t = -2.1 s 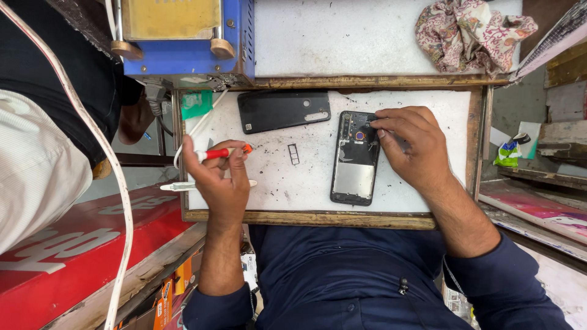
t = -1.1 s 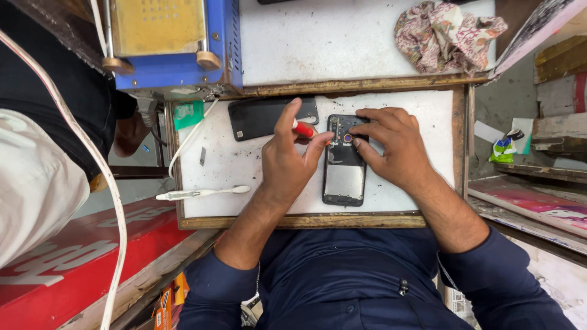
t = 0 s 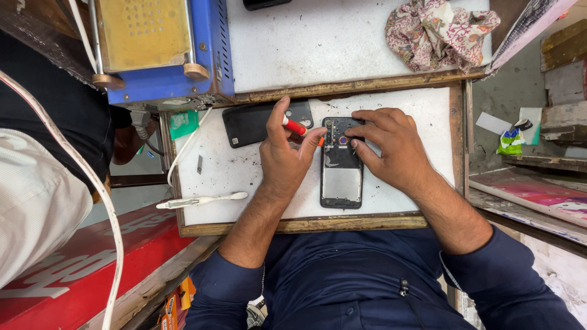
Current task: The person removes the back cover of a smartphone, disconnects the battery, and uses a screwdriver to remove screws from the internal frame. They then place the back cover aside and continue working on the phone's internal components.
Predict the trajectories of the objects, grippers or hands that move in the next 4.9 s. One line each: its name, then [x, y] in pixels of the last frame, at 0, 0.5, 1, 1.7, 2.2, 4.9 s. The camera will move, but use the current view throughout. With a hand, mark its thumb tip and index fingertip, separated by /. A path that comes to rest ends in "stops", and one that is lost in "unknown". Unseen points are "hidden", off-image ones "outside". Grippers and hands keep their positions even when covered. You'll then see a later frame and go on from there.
red and white precision screwdriver: [300, 129] [307, 134] [322, 145] [328, 147] [324, 140] [334, 140]
left hand: [325, 132]/[286, 102] [329, 139]/[294, 108] [345, 155]/[315, 128] [348, 152]/[322, 128] [345, 144]/[321, 119] [352, 146]/[333, 121]
right hand: [354, 146]/[350, 133] [343, 158]/[345, 150] [347, 156]/[350, 147] [345, 153]/[349, 143] [388, 117]/[383, 107] unknown

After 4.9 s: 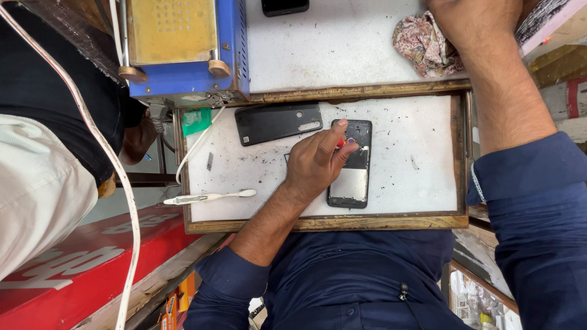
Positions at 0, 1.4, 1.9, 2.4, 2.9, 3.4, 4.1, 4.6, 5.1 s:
red and white precision screwdriver: [341, 142] hidden hidden [343, 143] [338, 143] [321, 140] [323, 143] [320, 141] [338, 146]
left hand: [358, 149]/[342, 123] [361, 151]/[355, 128] [360, 150]/[351, 124] [359, 151]/[346, 125] [355, 151]/[338, 124] [340, 146]/[310, 118] [343, 150]/[314, 121] [340, 142]/[317, 118] [359, 154]/[338, 125]

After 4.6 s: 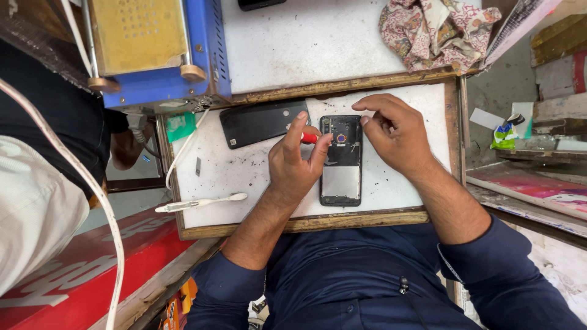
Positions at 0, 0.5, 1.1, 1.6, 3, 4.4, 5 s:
red and white precision screwdriver: [310, 138] [328, 144] [342, 141] [364, 141] hidden [246, 138] [285, 130]
left hand: [331, 138]/[305, 116] [351, 150]/[326, 123] [362, 150]/[345, 121] [364, 142]/[386, 118] [369, 143]/[388, 127] [257, 139]/[223, 116] [295, 135]/[265, 104]
right hand: [363, 122]/[356, 106] [378, 116]/[365, 109] [377, 115]/[363, 108] [378, 115]/[366, 104] [369, 122]/[361, 110] [368, 120]/[360, 112] [363, 121]/[356, 113]

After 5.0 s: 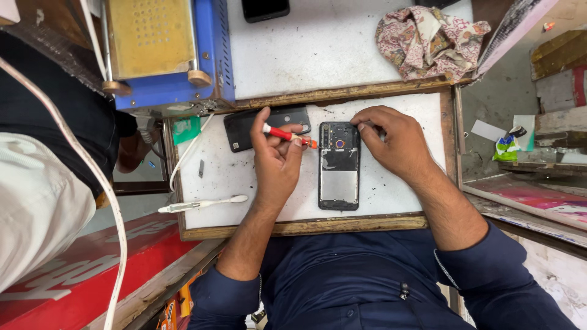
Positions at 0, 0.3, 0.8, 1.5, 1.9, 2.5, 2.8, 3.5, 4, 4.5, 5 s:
red and white precision screwdriver: [286, 136] [286, 137] [287, 138] [313, 151] [330, 143] [325, 144] [322, 141] [235, 153] [238, 154] [301, 111] [296, 113]
left hand: [296, 141]/[268, 111] [296, 141]/[267, 111] [297, 142]/[269, 113] [319, 154]/[312, 132] [326, 146]/[335, 122] [319, 146]/[331, 125] [324, 148]/[333, 122] [247, 155]/[213, 131] [250, 153]/[216, 130] [309, 117]/[282, 82] [304, 117]/[279, 85]

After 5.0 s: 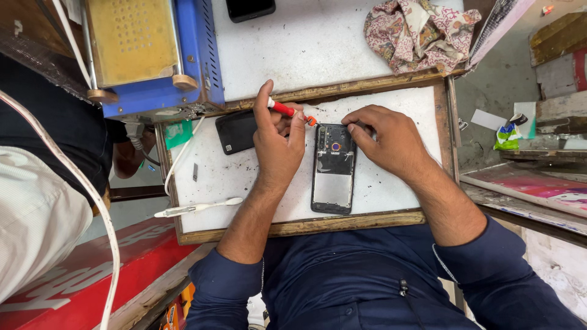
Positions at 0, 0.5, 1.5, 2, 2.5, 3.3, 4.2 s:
red and white precision screwdriver: [289, 112] [290, 113] [322, 114] [323, 115] [322, 117] [321, 119] [312, 109]
left hand: [297, 115]/[270, 84] [297, 117]/[271, 86] [326, 118]/[338, 89] [327, 118]/[335, 94] [329, 122]/[339, 98] [329, 117]/[341, 93] [318, 108]/[312, 78]
right hand: [351, 130]/[347, 122] [351, 131]/[347, 122] [341, 130]/[340, 123] [332, 122]/[343, 114] [335, 121]/[338, 115] [335, 123]/[336, 116] [330, 123]/[329, 114]

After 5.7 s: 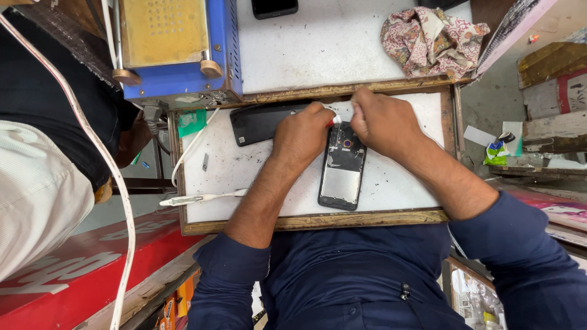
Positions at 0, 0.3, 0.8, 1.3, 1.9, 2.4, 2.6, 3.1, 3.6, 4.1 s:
red and white precision screwdriver: [332, 121] [338, 119] [335, 125] [333, 126] [282, 160] [231, 163] [231, 164] [246, 150] [264, 133] [282, 124]
black smartphone with exposed internals: [343, 166] [343, 166] [344, 166] [341, 167] [345, 162] [353, 156] [353, 156] [352, 160] stops
left hand: [323, 124]/[332, 117] [329, 120]/[327, 115] [324, 122]/[329, 123] [327, 131]/[326, 118] [287, 163]/[284, 158] [242, 165]/[238, 146] [243, 160]/[231, 148] [264, 147]/[236, 131] [278, 129]/[251, 114] [296, 118]/[269, 105]
right hand: [358, 110]/[362, 104] [383, 125]/[389, 124] [348, 180]/[353, 148] [312, 212]/[310, 167] [338, 187]/[323, 159] [351, 173]/[343, 143] [347, 174]/[342, 145] [352, 184]/[338, 157] [336, 173]/[332, 141] [333, 170]/[331, 140]

